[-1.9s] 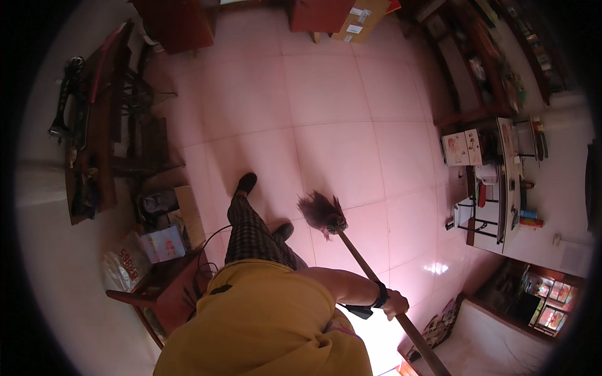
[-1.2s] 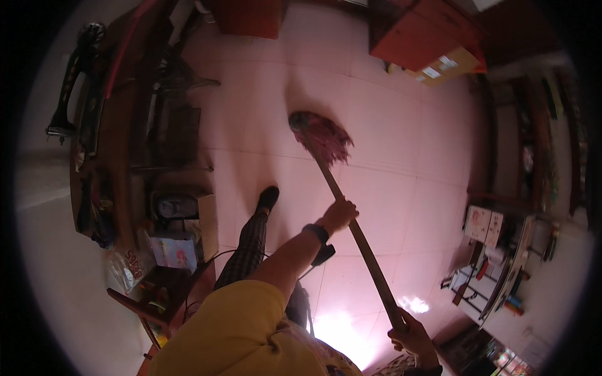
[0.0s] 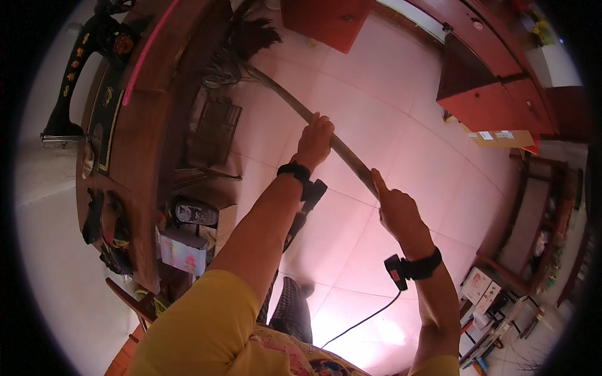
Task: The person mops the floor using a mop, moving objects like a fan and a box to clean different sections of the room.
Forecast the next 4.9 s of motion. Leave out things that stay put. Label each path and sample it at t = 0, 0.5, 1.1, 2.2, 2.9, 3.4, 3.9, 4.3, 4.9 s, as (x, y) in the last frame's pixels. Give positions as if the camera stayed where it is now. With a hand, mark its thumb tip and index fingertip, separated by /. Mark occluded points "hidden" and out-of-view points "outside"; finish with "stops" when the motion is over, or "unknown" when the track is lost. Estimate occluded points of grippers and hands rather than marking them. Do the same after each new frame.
wooden-handled mop with dark red strings: (296, 105) (333, 157) (281, 158) (286, 219) (317, 316) (350, 367) (336, 348) (289, 312) (296, 344)
left hand: (326, 138)/(331, 132) (352, 196)/(355, 194) (301, 190)/(303, 189) (314, 236)/(316, 236) (340, 320)/(342, 318) outside/(365, 374) (343, 356)/(345, 355) (288, 302)/(292, 300) (287, 337)/(290, 338)
right hand: (385, 204)/(379, 172) (404, 322)/(411, 293) (361, 309)/(367, 279) (395, 344)/(395, 319) outside outside outside outside outside

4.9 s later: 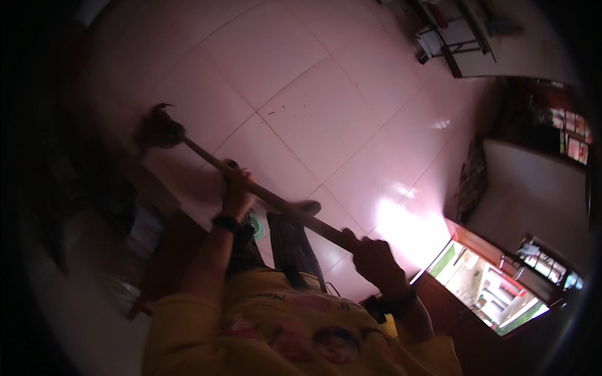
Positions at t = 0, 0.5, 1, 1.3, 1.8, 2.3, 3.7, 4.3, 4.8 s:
wooden-handled mop with dark red strings: (219, 164) (324, 203) (360, 224) (376, 250) (389, 253) (408, 203) (413, 110) (428, 234) (438, 229)
left hand: (252, 184)/(251, 180) (328, 237)/(329, 236) (336, 250)/(335, 251) (351, 267)/(349, 267) (366, 276)/(365, 276) (392, 227)/(392, 228) (398, 142)/(404, 140) (407, 262)/(408, 263) (427, 255)/(429, 253)
right hand: (356, 252)/(350, 234) (371, 328)/(374, 323) (325, 346)/(327, 348) (311, 347)/(314, 350) (325, 359)/(329, 359) (413, 303)/(418, 289) (448, 207)/(450, 193) (445, 330)/(446, 327) (456, 326)/(460, 321)

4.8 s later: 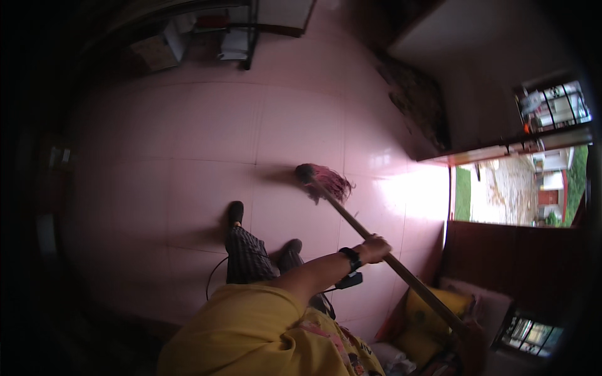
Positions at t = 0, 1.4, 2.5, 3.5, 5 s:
wooden-handled mop with dark red strings: (360, 230) (184, 203) (365, 233) (156, 303) (387, 252)
left hand: (381, 259)/(381, 254) (219, 207)/(218, 203) (402, 238)/(402, 239) (175, 296)/(170, 291) (428, 258)/(428, 254)
right hand: (460, 335)/(464, 325) (285, 214)/(261, 200) (495, 293)/(499, 288) (190, 298)/(180, 289) (500, 302)/(502, 295)

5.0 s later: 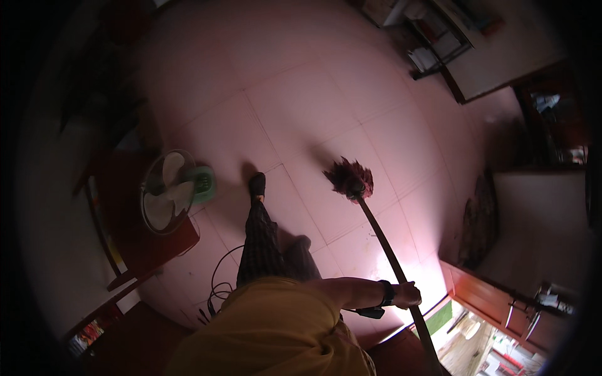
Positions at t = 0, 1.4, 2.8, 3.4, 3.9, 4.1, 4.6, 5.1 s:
wooden-handled mop with dark red strings: (392, 259) (195, 134) (305, 217) (390, 266) (268, 231) (240, 242) (209, 290) (174, 322)
left hand: (404, 307)/(408, 303) (229, 137)/(228, 135) (340, 226)/(344, 223) (425, 287)/(429, 280) (312, 223)/(310, 219) (286, 225)/(280, 222) (238, 274)/(235, 274) (197, 310)/(189, 305)
right hand: outside (294, 104)/(275, 94) (458, 290)/(450, 270) (521, 356)/(528, 344) (418, 327)/(406, 309) (398, 313)/(364, 294) (290, 300)/(278, 282) (204, 321)/(194, 314)

